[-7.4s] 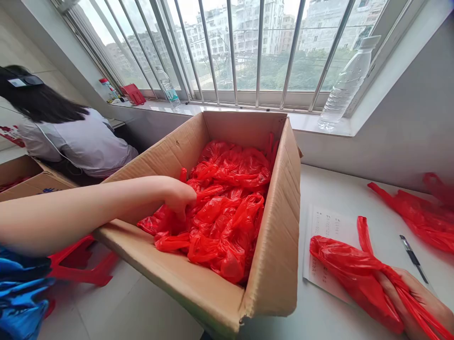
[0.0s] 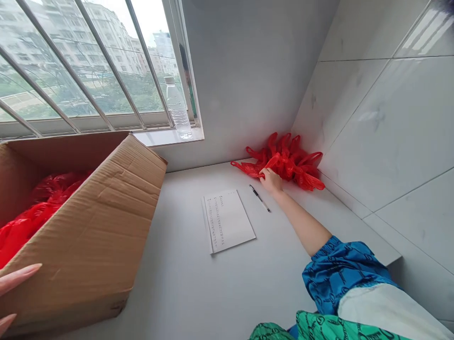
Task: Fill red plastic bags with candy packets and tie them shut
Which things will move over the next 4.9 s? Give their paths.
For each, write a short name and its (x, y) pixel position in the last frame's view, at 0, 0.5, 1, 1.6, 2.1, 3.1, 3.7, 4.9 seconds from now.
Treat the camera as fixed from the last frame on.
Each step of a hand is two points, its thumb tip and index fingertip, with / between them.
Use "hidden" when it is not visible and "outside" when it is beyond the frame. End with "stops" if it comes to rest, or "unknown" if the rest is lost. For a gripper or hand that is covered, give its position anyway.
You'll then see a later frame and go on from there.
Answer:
red plastic bag with candy: (252, 169) (220, 205) (230, 209) (228, 210) (226, 211) (226, 216) (224, 220) (230, 218)
right hand: (261, 177)/(260, 174) (240, 194)/(239, 194) (237, 212)/(237, 211) (241, 210)/(245, 210) (258, 200)/(262, 205) (238, 223)/(243, 221) (234, 227)/(237, 226) (237, 223)/(239, 201)

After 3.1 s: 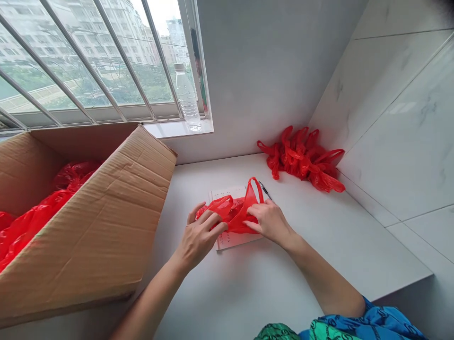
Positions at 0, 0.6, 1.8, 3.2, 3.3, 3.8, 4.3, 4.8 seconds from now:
left hand: (217, 222)/(225, 228) (217, 230)/(219, 239) (226, 225)/(223, 202) (228, 221)/(225, 209) (228, 221)/(225, 207) (229, 219)/(229, 215) (224, 216)/(224, 222) (225, 214)/(226, 221)
right hand: (245, 221)/(250, 219) (241, 225)/(244, 224) (244, 220)/(247, 197) (250, 201)/(247, 200) (251, 200)/(248, 199) (242, 208)/(238, 206) (238, 211)/(237, 217) (237, 213)/(237, 220)

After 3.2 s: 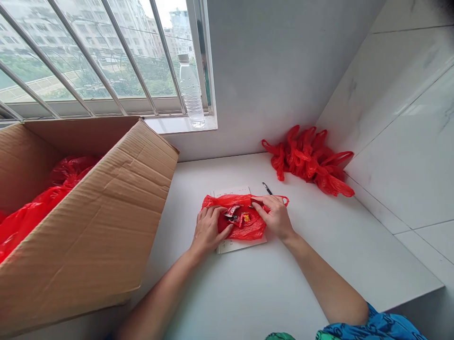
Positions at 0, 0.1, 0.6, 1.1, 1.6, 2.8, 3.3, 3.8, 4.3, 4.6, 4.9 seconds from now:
red and yellow candy packet: (246, 218) (246, 218) (246, 218) hidden hidden hidden (252, 213) (252, 214) (244, 223) (242, 226) (241, 227)
left hand: (231, 224)/(228, 210) (231, 223)/(228, 209) (232, 222)/(232, 218) (227, 219)/(227, 225) (229, 217)/(229, 224) (225, 215)/(224, 224) (223, 214)/(223, 226) (225, 215)/(222, 228) (233, 222)/(232, 217) (234, 223)/(233, 228) (232, 225)/(233, 230)
right hand: (255, 204)/(251, 202) (256, 203)/(253, 202) (247, 211)/(241, 209) (242, 215)/(240, 220) (241, 217)/(241, 223) (252, 221)/(250, 221) (257, 206)/(256, 207) (257, 206)/(255, 208) (250, 215)/(244, 215) (246, 218)/(240, 218) (246, 218)/(240, 218)

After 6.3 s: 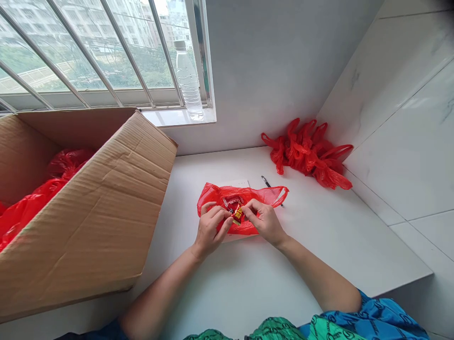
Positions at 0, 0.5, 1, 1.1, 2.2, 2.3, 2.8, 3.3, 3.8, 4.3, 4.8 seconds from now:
dark red candy packet with white lettering: (233, 202) (233, 202) (233, 202) (233, 202) (233, 202) (233, 202) (235, 205) (244, 217) (243, 224) (248, 206) (246, 215)
left hand: (231, 218)/(231, 222) (234, 215)/(235, 230) (237, 219)/(235, 235) (236, 220)/(236, 235) (229, 206)/(229, 201) (229, 206)/(228, 200) (223, 201)/(222, 204) (232, 204)/(232, 209) (232, 206)/(233, 209) (241, 212)/(240, 210) (242, 212)/(240, 213)
right hand: (243, 208)/(245, 218) (246, 212)/(238, 205) (245, 209)/(249, 216) (246, 208)/(249, 216) (245, 210)/(244, 211) (247, 208)/(245, 207) (244, 207)/(242, 200) (243, 210)/(240, 209) (243, 214)/(241, 218) (251, 203)/(247, 206) (248, 208)/(245, 209)

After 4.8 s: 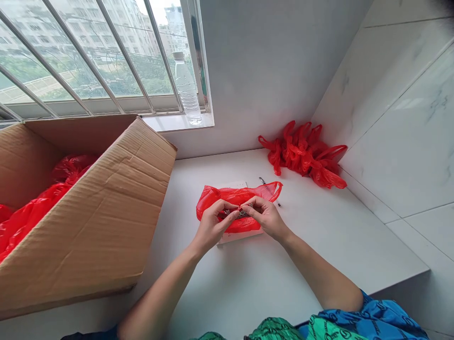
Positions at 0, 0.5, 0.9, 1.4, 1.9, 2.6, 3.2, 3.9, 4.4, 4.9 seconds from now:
dark red candy packet with white lettering: (240, 212) (238, 214) (239, 212) (239, 207) (239, 206) (242, 204) (243, 205) (242, 206) (243, 201) (239, 214)
left hand: (239, 212)/(238, 213) (238, 210)/(237, 213) (236, 208)/(237, 209) (233, 206)/(229, 216) (233, 205)/(228, 216) (235, 209)/(230, 220) (235, 210)/(232, 221) (231, 206)/(228, 216) (227, 204)/(226, 210) (223, 207)/(218, 190)
right hand: (245, 208)/(242, 209) (241, 211)/(242, 211) (244, 206)/(245, 211) (249, 202)/(250, 211) (248, 202)/(247, 213) (244, 209)/(242, 215) (242, 212)/(239, 213) (242, 214)/(240, 216) (256, 199)/(254, 203) (266, 192)/(263, 188)

